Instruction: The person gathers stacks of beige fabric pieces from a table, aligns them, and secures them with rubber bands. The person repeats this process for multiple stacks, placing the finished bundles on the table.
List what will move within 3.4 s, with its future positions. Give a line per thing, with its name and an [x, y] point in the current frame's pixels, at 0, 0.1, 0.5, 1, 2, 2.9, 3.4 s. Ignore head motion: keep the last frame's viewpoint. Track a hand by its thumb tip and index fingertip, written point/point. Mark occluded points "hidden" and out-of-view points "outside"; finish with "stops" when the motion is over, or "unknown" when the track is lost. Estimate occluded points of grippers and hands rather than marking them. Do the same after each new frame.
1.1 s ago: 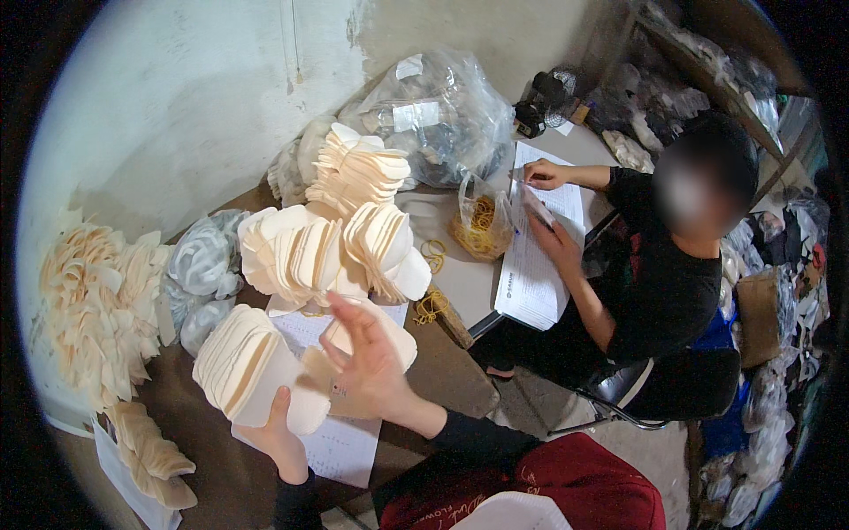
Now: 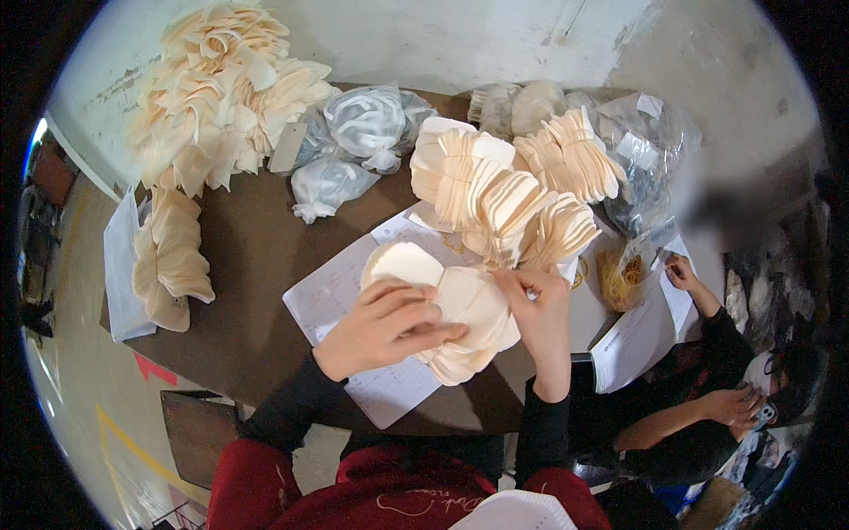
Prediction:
thick stack of beige fabric pieces: [458, 344] [455, 318] [436, 301] [538, 209] [551, 171] stops
thin beige fabric stack with label: [402, 268] [402, 268] [402, 268] [402, 268] [441, 322] [455, 347] [452, 364]
thin beige fabric stack with label: [478, 297] [478, 297] [478, 297] [478, 297] [542, 315] [469, 345] hidden
left hand: [423, 337]/[458, 330] [420, 326]/[437, 301] [394, 307]/[393, 266] [367, 252]/[379, 233] [428, 326]/[424, 276] [456, 361]/[471, 316] [453, 365]/[448, 338]
right hand: [502, 276]/[500, 274] [518, 278]/[522, 284] [432, 352]/[478, 263] [574, 214]/[611, 173] [557, 332]/[565, 310] [474, 362]/[490, 313] [477, 358]/[497, 314]

